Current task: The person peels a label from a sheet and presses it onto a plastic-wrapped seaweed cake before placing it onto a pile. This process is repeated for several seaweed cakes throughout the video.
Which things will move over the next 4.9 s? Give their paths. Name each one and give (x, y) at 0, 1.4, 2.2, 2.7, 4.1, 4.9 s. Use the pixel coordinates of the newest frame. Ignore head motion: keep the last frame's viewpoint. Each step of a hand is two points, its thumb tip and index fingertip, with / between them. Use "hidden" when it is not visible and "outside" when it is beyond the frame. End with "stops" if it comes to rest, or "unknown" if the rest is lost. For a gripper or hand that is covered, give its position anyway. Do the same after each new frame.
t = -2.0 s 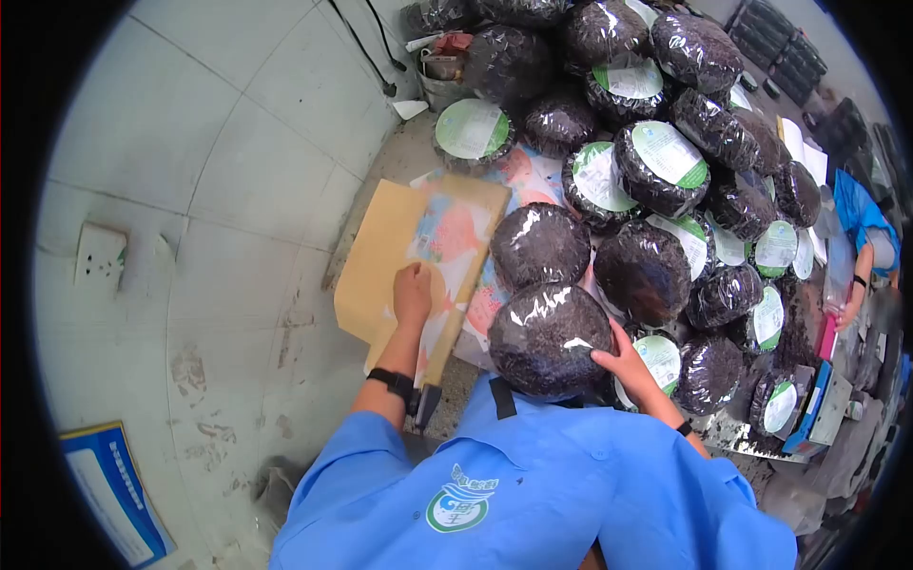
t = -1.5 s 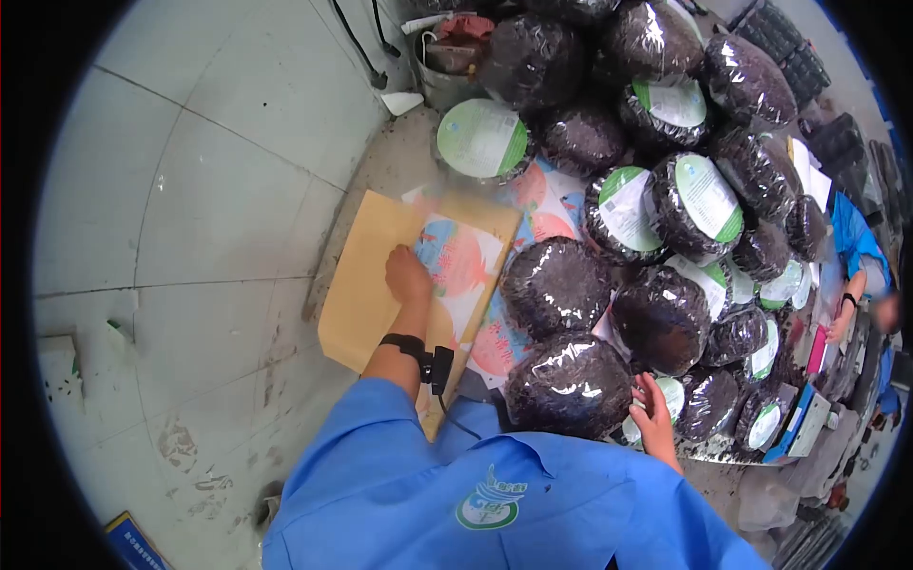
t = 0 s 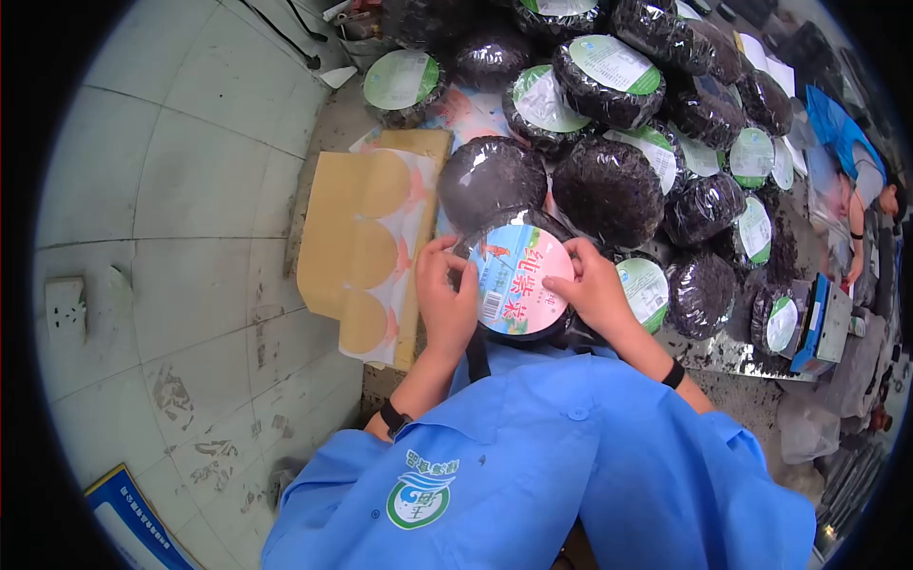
plastic-wrapped seaweed cake: hidden (451, 248) (496, 273) (524, 283) hidden hidden
plastic-wrapped seaweed cake: (492, 182) (492, 182) (492, 182) (492, 182) (485, 179) (498, 251)
round pink and blue label: hidden (384, 254) (403, 256) (529, 287) hidden hidden
left hand: (474, 267)/(464, 269) (352, 257)/(350, 257) (385, 277)/(387, 277) (493, 278)/(483, 281) (344, 311)/(345, 313) (359, 360)/(355, 357)
right hand: (546, 282)/(560, 257) (477, 202)/(481, 190) (525, 296)/(525, 255) (559, 289)/(569, 273) (523, 188)/(524, 202) (534, 255)/(552, 243)

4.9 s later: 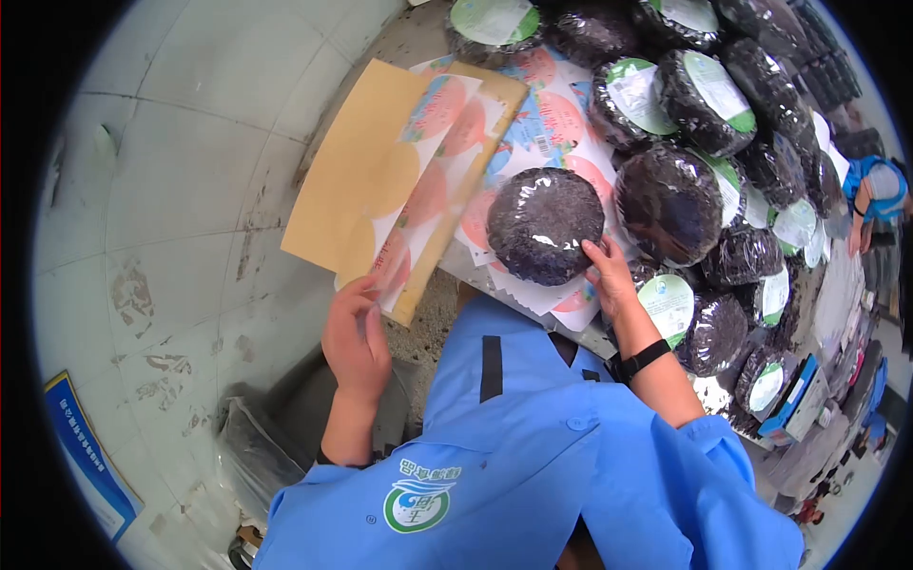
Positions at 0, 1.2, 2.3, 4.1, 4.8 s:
plastic-wrapped seaweed cake: (545, 225) (526, 246) hidden hidden hidden
plastic-wrapped seaweed cake: (668, 204) (668, 204) (542, 211) hidden hidden
round pink and blue label: (389, 268) (513, 251) hidden hidden hidden
round pink and blue label: (435, 108) (435, 108) (453, 115) hidden hidden
label sheet with yellow backing: (399, 185) (407, 178) (409, 159) (411, 144) (412, 167)
left hand: (374, 305)/(371, 300) (470, 244)/(468, 253) (414, 107)/(411, 114) (434, 146)/(413, 109) (413, 119)/(410, 119)
right hand: (585, 242)/(599, 235) (551, 244)/(571, 201) (578, 192)/(596, 172) outside (524, 26)/(522, 47)

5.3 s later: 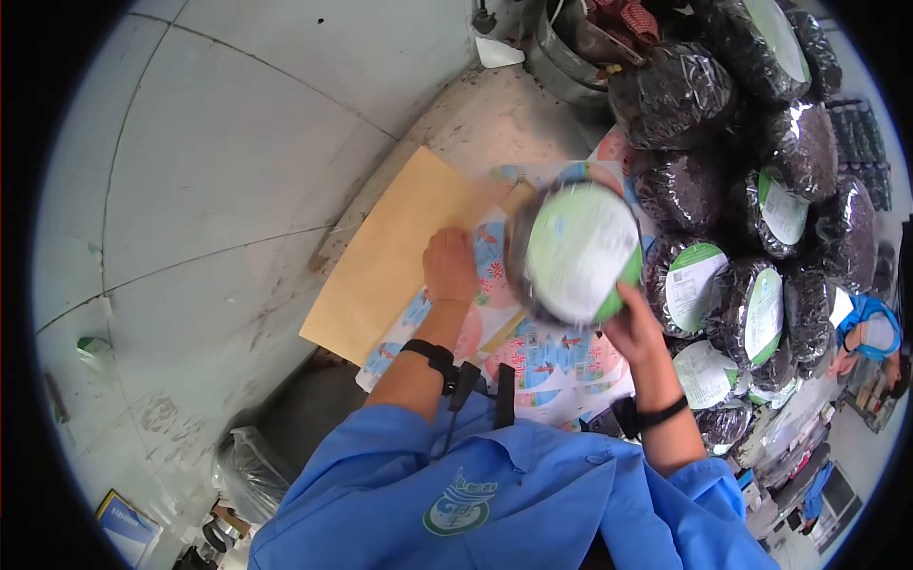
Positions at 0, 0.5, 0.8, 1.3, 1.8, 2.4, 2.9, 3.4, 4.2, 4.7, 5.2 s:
plastic-wrapped seaweed cake: (575, 254) (575, 413) (576, 415) (585, 418) (585, 418) (581, 411) (598, 468) hidden hidden hidden hidden
plastic-wrapped seaweed cake: (629, 442) (629, 442) (629, 442) (629, 442) (629, 442) (629, 442) (629, 442) (629, 442) (631, 451) (568, 434) (592, 441)
round pink and blue label: (494, 264) (502, 265) (502, 264) (505, 266) (566, 479) (580, 411) (594, 461) hidden hidden hidden hidden
round pink and blue label: hidden hidden hidden hidden (439, 323) (439, 323) (439, 323) (444, 319) (446, 326) (463, 366) (573, 455)
label sheet with yellow backing: (435, 285) (446, 290) (444, 286) (444, 290) (426, 298) (426, 298) (435, 310) (433, 296) (436, 312) (450, 355) (488, 415)
left hand: (464, 237)/(461, 239) (464, 232)/(458, 233) (463, 232)/(458, 234) (469, 236)/(464, 234) (553, 472)/(549, 468) (559, 389)/(550, 372) (431, 368)/(432, 360) (410, 301)/(407, 297) (410, 299)/(406, 299) (441, 365)/(441, 365) (557, 448)/(553, 448)
right hand: (619, 287)/(609, 265) (567, 457)/(569, 431) (562, 462)/(567, 437) (562, 471)/(582, 450) (578, 482)/(588, 458) (597, 419)/(625, 402) (647, 465)/(672, 414) (622, 485)/(617, 479) (633, 477)/(648, 460) (539, 487)/(536, 470) (588, 464)/(594, 453)

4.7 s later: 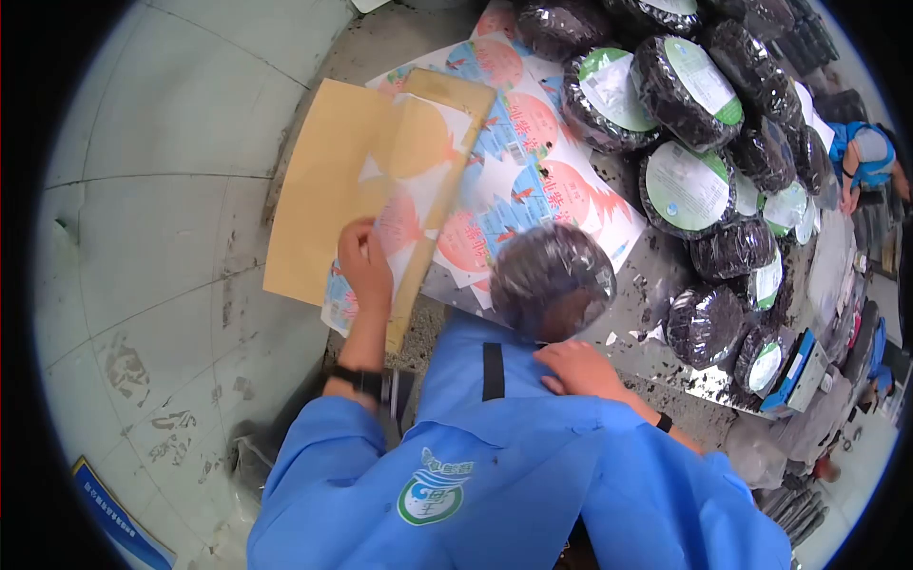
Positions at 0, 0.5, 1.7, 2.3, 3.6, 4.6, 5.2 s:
plastic-wrapped seaweed cake: (552, 282) (573, 263) hidden hidden hidden hidden hidden
plastic-wrapped seaweed cake: (688, 90) (688, 90) (688, 90) (694, 86) (533, 263) stops
round pink and blue label: (395, 228) (567, 304) hidden hidden hidden hidden hidden
round pink and blue label: (340, 299) (340, 299) (369, 295) (365, 293) (356, 289) (367, 283) (537, 339)
label sheet with yellow backing: (375, 214) (406, 227) (379, 211) (373, 213) (377, 215) (382, 209) (372, 222)
left hand: (374, 234)/(373, 235) (532, 283)/(526, 284) (337, 251)/(334, 254) (324, 278)/(329, 282) (321, 277)/(322, 280) (328, 282)/(325, 281) (495, 319)/(484, 322)
right hand: (552, 380)/(539, 355) (593, 314)/(597, 300) (709, 104)/(734, 42) (640, 93)/(625, 68) (620, 318)/(638, 286) (621, 341)/(627, 307) (556, 338)/(554, 320)

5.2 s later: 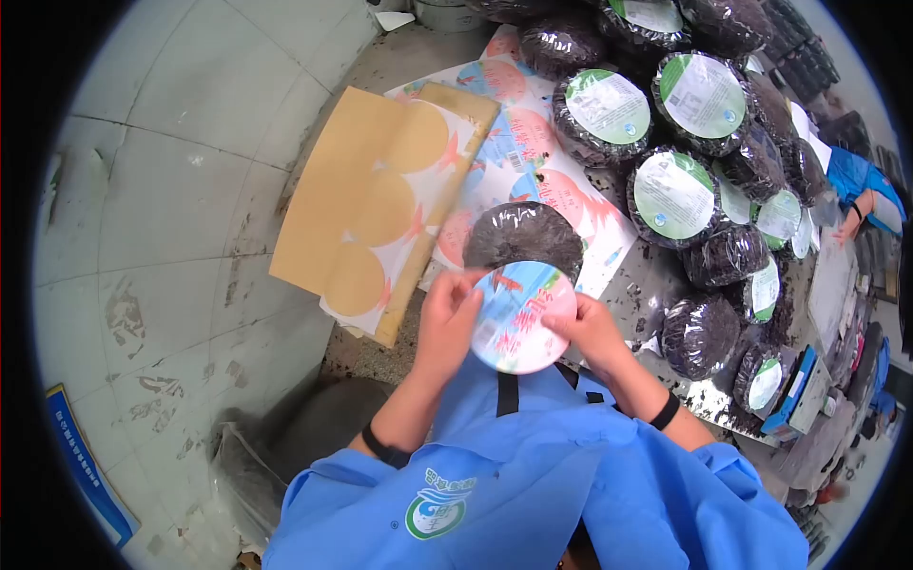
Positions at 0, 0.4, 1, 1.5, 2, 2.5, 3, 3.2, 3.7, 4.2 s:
plastic-wrapped seaweed cake: (702, 100) (702, 100) (702, 100) (710, 105) (512, 213) (502, 223) stops
round pink and blue label: (522, 316) (529, 264) hidden hidden hidden hidden hidden hidden hidden hidden
round pink and blue label: hidden hidden hidden (389, 206) (395, 213) (391, 211) (391, 211) (391, 211) (390, 208) (498, 284)
label sheet with yellow backing: (378, 208) (378, 208) (371, 182) (370, 173) (376, 190) (372, 196) (375, 204) (375, 203) (371, 196) (376, 194)
left hand: (482, 293)/(471, 294) (488, 245)/(467, 223) (395, 229)/(369, 198) (364, 181)/(361, 176) (359, 195)/(357, 200) (357, 197)/(353, 199) (359, 204)/(355, 200) (359, 200)/(357, 198) (362, 198)/(360, 197) (456, 248)/(448, 246)
right hand: (543, 322)/(542, 307) (561, 268)/(586, 248) (771, 73)/(783, 76) (744, 110)/(759, 92) (544, 258)/(528, 242) (546, 318)/(527, 291) (538, 344)/(519, 313) (545, 356)/(529, 326) (527, 350)/(512, 317) (523, 273)/(527, 260)

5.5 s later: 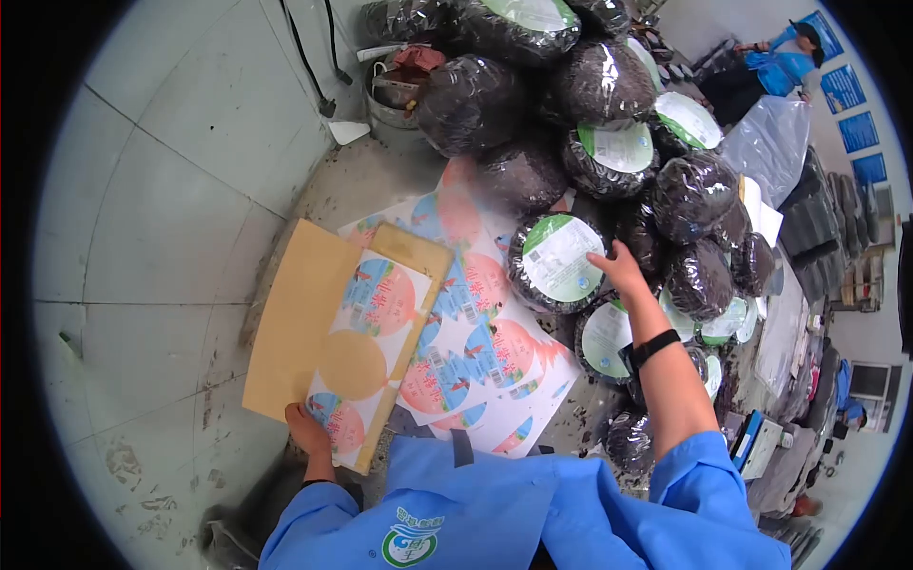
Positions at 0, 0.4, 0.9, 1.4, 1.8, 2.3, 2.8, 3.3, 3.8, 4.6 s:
plastic-wrapped seaweed cake: (558, 262) (514, 262) (500, 253) (477, 389) (478, 386) (478, 386) (483, 388) (679, 160) hidden hidden
plastic-wrapped seaweed cake: (695, 192) (695, 192) (695, 192) (695, 192) (695, 192) (695, 192) (695, 192) (687, 198) (679, 203) (490, 376)
round pink and blue label: (337, 422) (336, 422) (340, 419) (336, 414) (334, 416) (460, 460) (484, 389) (680, 170) hidden hidden
round pink and blue label: (379, 295) (379, 295) (379, 295) (379, 295) (379, 295) (379, 295) (379, 295) (379, 295) (383, 296) (440, 376)
label sheet with yellow backing: (349, 359) (350, 362) (351, 359) (351, 355) (352, 356) (345, 368) (345, 368) (347, 360) (352, 328) (366, 357)
left hand: (301, 405)/(303, 409) (300, 404)/(301, 409) (303, 409)/(302, 411) (300, 409)/(300, 414) (300, 412)/(298, 413) (427, 473)/(425, 467) (448, 385)/(422, 360) (342, 349)/(335, 339) (347, 281)/(346, 284) (421, 383)/(418, 380)
right hand: (589, 252)/(616, 235) (559, 260)/(559, 261) (527, 279)/(534, 265) (489, 460)/(469, 432) (484, 491)/(467, 470) (475, 472)/(477, 452) (507, 400)/(528, 379) (729, 254)/(727, 190) (699, 209)/(664, 156) (540, 378)/(552, 357)

